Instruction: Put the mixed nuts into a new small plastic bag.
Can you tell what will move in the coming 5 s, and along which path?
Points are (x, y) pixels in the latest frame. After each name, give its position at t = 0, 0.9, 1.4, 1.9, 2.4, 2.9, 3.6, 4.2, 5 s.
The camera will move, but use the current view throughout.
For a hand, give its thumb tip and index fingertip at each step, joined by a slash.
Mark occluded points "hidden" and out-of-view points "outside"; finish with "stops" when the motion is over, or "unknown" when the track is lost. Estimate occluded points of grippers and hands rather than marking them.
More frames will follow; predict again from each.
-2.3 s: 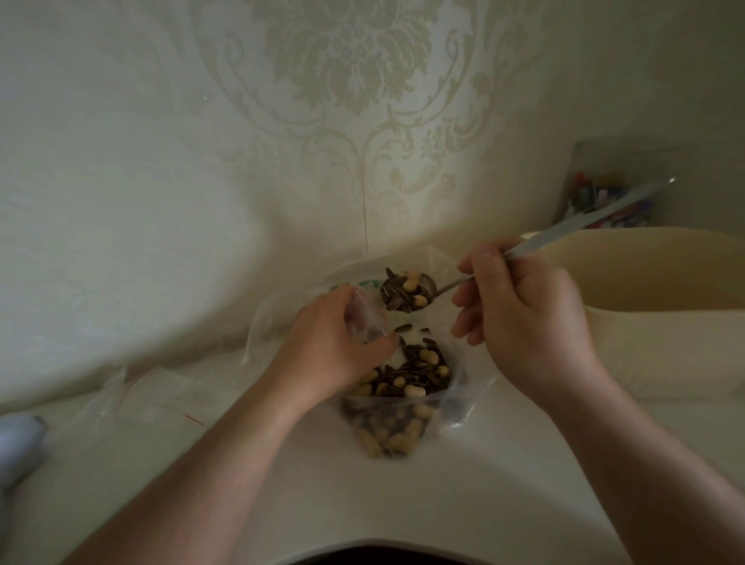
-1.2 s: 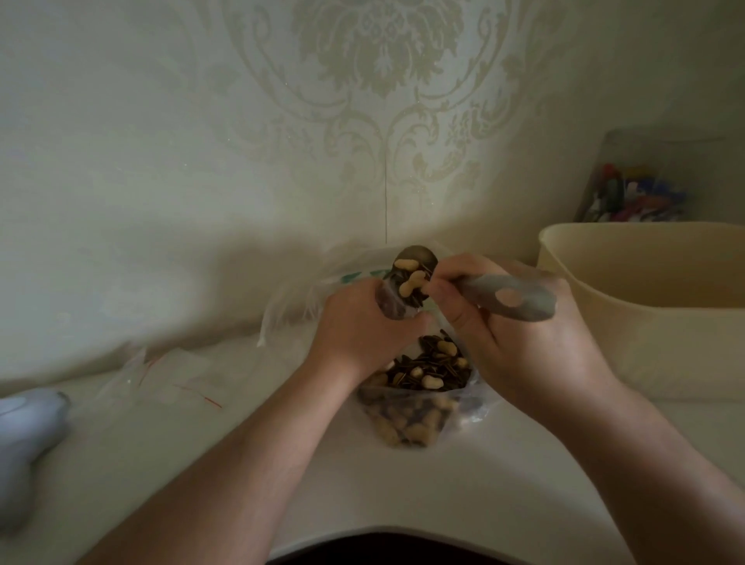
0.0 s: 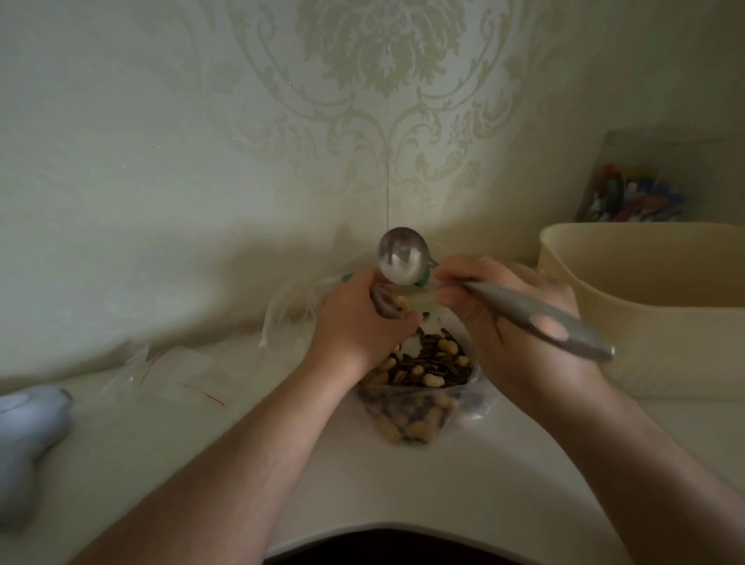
long metal spoon: (483, 291) (493, 275) (491, 281) (509, 268) (565, 234) (501, 281) (487, 298) (485, 295) (459, 315)
small clear zip bag with nuts: (391, 306) (388, 316) (392, 331) (378, 302) (389, 311) (397, 313) (393, 313) (383, 304) (355, 295)
left hand: (419, 311)/(397, 287) (414, 338)/(394, 302) (411, 340)/(405, 329) (396, 301)/(390, 288) (416, 316)/(395, 278) (422, 317)/(402, 296) (415, 318)/(401, 287) (381, 268)/(377, 241) (340, 275)/(354, 237)
right hand: (449, 278)/(442, 269) (477, 276)/(465, 303) (469, 278)/(479, 319) (486, 265)/(473, 299) (536, 230)/(503, 257) (464, 264)/(452, 272) (454, 286)/(446, 280) (464, 282)/(446, 283) (441, 307)/(421, 299)

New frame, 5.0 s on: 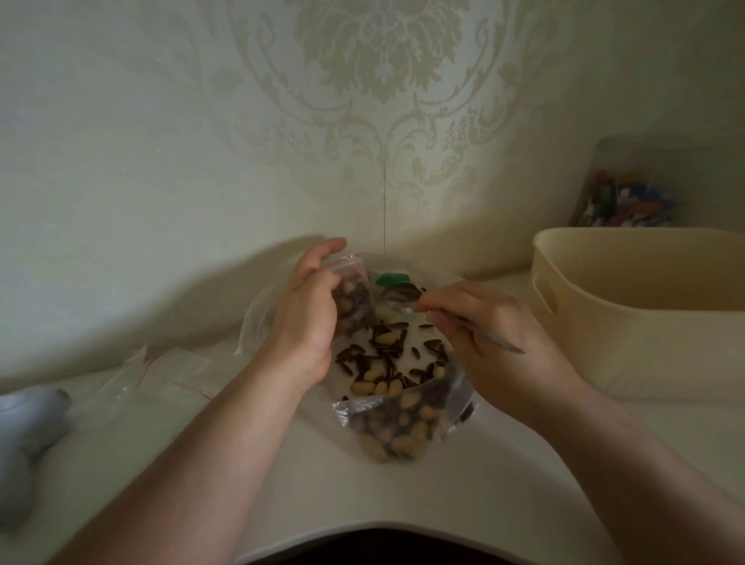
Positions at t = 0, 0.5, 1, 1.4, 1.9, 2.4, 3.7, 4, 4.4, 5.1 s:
long metal spoon: (454, 317) (453, 311) (481, 281) (516, 262) (462, 296) (456, 311) (457, 409) stops
small clear zip bag with nuts: (352, 297) (356, 313) (354, 312) (372, 316) (386, 313) (382, 311) (395, 314) (413, 310) (437, 343) (440, 325)
left hand: (338, 278)/(351, 240) (342, 297)/(363, 260) (360, 291)/(358, 252) (383, 326)/(369, 253) (398, 314)/(362, 233) (402, 311)/(349, 237) (395, 293)/(395, 285) (413, 289)/(406, 278) (425, 352)/(413, 346) (414, 312)/(394, 309)
right hand: (436, 309)/(416, 301) (440, 307)/(425, 303) (454, 284)/(445, 307) (482, 261)/(462, 279) (435, 287)/(434, 283) (428, 302)/(421, 284) (454, 349)/(416, 340) (430, 289)/(414, 285) (432, 321)/(417, 300) (442, 295)/(441, 270)

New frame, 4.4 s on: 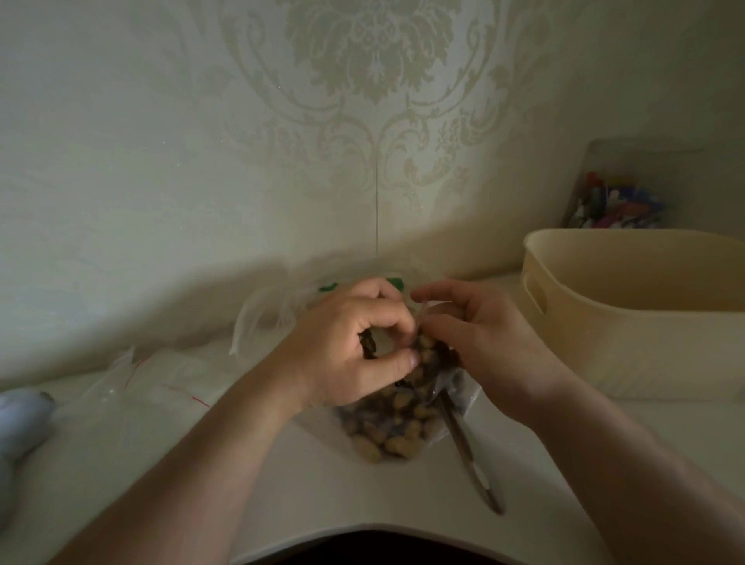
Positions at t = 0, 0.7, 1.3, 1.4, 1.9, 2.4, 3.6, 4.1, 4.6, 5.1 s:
small clear zip bag with nuts: (428, 344) (432, 326) (408, 315) (407, 309) (397, 300) (408, 315) (421, 329) (405, 313) (393, 309) (400, 316)
left hand: (416, 353)/(404, 347) (405, 313)/(385, 310) (421, 329)/(424, 293) (420, 327)/(418, 290) (413, 329)/(411, 282) (413, 328)/(418, 302) (406, 322)/(420, 322) (397, 300)/(393, 285) (374, 277)/(382, 282) (384, 288)/(383, 282)
right hand: (424, 322)/(409, 301) (433, 296)/(433, 271) (422, 297)/(428, 282) (415, 299)/(410, 284) (407, 303)/(406, 288) (417, 298)/(404, 291) (423, 293)/(414, 305) (421, 301)/(413, 290) (431, 290)/(429, 295) (439, 280)/(434, 289)

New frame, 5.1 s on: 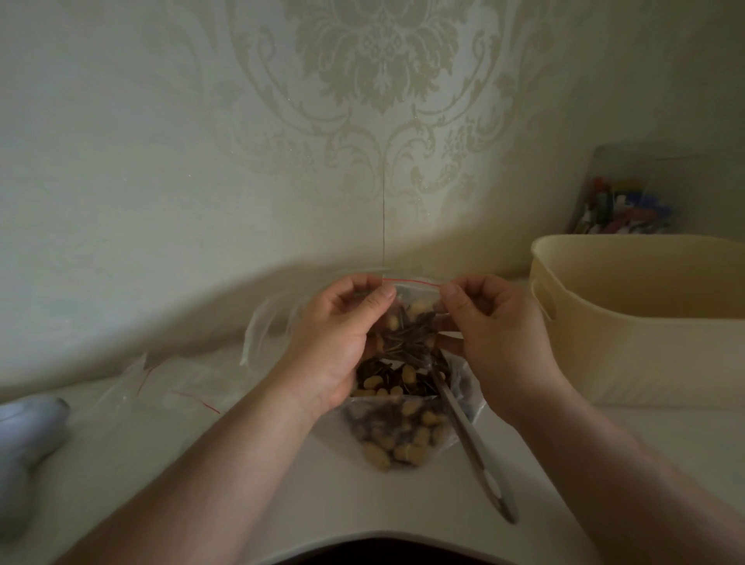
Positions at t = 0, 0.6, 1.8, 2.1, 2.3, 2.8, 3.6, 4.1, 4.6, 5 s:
small clear zip bag with nuts: (407, 323) (403, 316) (415, 325) (408, 326) (411, 328) (410, 322) (402, 323) (407, 327) (409, 330) (392, 323)
left hand: (391, 294)/(390, 289) (385, 280)/(394, 289) (397, 293)/(405, 293) (399, 296)/(413, 299) (401, 298)/(413, 299) (409, 296)/(408, 284) (410, 301)/(419, 302) (413, 301)/(419, 298) (409, 299)/(415, 296) (389, 280)/(397, 280)
right hand: (447, 287)/(442, 295) (432, 295)/(430, 296) (431, 292)/(433, 297) (418, 302)/(423, 297) (421, 300)/(424, 303) (427, 295)/(431, 303) (419, 302)/(419, 301) (427, 300)/(426, 308) (420, 298)/(422, 300) (423, 300)/(432, 312)

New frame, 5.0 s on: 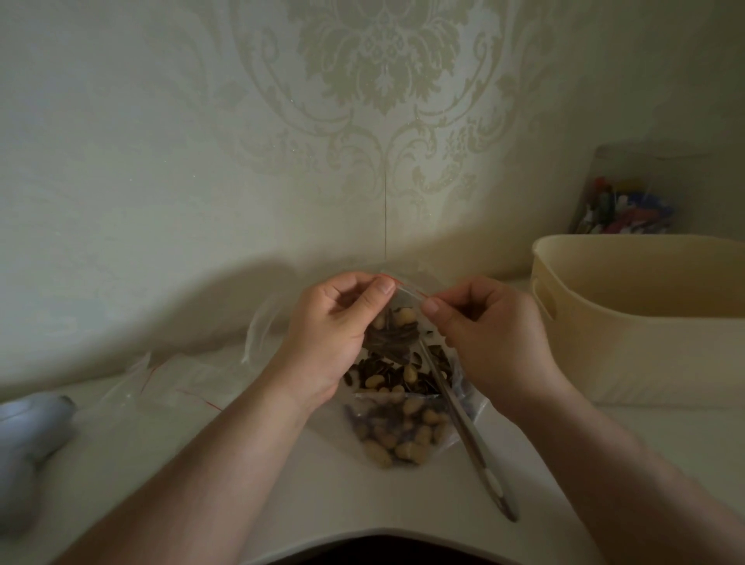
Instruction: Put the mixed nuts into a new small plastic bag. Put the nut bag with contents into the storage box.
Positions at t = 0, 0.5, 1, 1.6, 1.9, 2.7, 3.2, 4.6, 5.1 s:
small clear zip bag with nuts: (393, 323) (402, 324) (398, 305) (419, 306) (410, 316) (416, 304) (406, 303) (670, 279) (666, 327)
cream plastic storage box: (651, 318) (651, 318) (651, 318) (651, 318) (651, 318) (651, 318) (651, 318) outside outside
left hand: (390, 280)/(399, 280) (384, 269)/(403, 271) (390, 291)/(394, 278) (405, 296)/(420, 289) (420, 297)/(422, 289) (404, 316)/(406, 294) (420, 307)/(416, 303) (615, 275)/(661, 250) (621, 295)/(658, 255)
right hand: (424, 300)/(433, 312) (427, 292)/(424, 311) (439, 276)/(428, 300) (428, 301)/(427, 284) (447, 283)/(425, 293) (430, 295)/(430, 283) (438, 285)/(425, 283) (669, 254)/(676, 251) (686, 297)/(675, 296)

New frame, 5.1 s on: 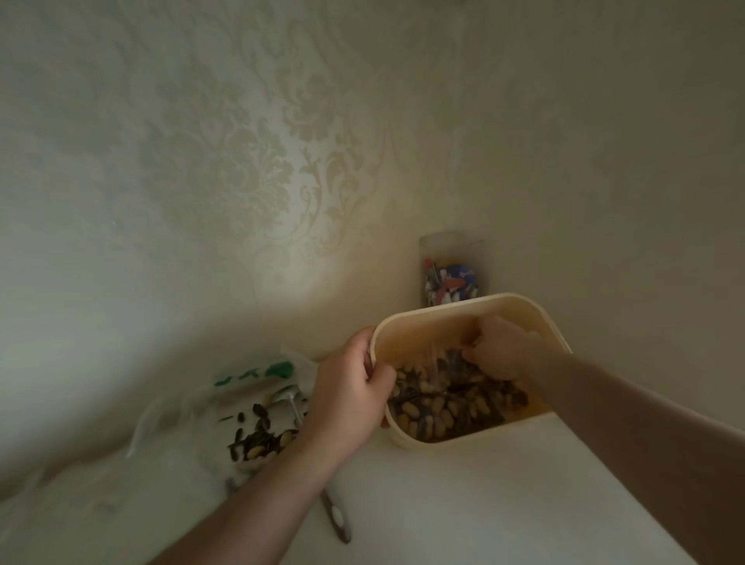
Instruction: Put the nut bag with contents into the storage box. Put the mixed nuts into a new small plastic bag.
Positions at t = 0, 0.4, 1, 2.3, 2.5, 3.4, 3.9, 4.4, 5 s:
long metal spoon: (314, 466) (314, 466) (314, 466) (314, 466) (314, 466) (314, 466) (314, 466) (314, 467) (304, 373)
small clear zip bag, empty: hidden hidden hidden (116, 423) (217, 381) (224, 413) (220, 414) (186, 407) (223, 476)
cream plastic storage box: (470, 370) (468, 372) (454, 369) (402, 379) stops
left hand: (389, 359)/(400, 331) (384, 355)/(393, 330) (354, 333)/(367, 340) (118, 373)/(126, 369) (216, 344)/(200, 311) (247, 391)/(240, 387) (274, 439)/(263, 366) (233, 395)/(243, 400) (250, 524)/(251, 478)
right hand: (465, 344)/(461, 344) (451, 372)/(433, 354) (379, 352)/(387, 372) (220, 404)/(217, 404) (271, 378)/(272, 375) (269, 388)/(259, 399) (265, 402)/(262, 407) (317, 434)/(288, 448) (289, 375)/(288, 374)

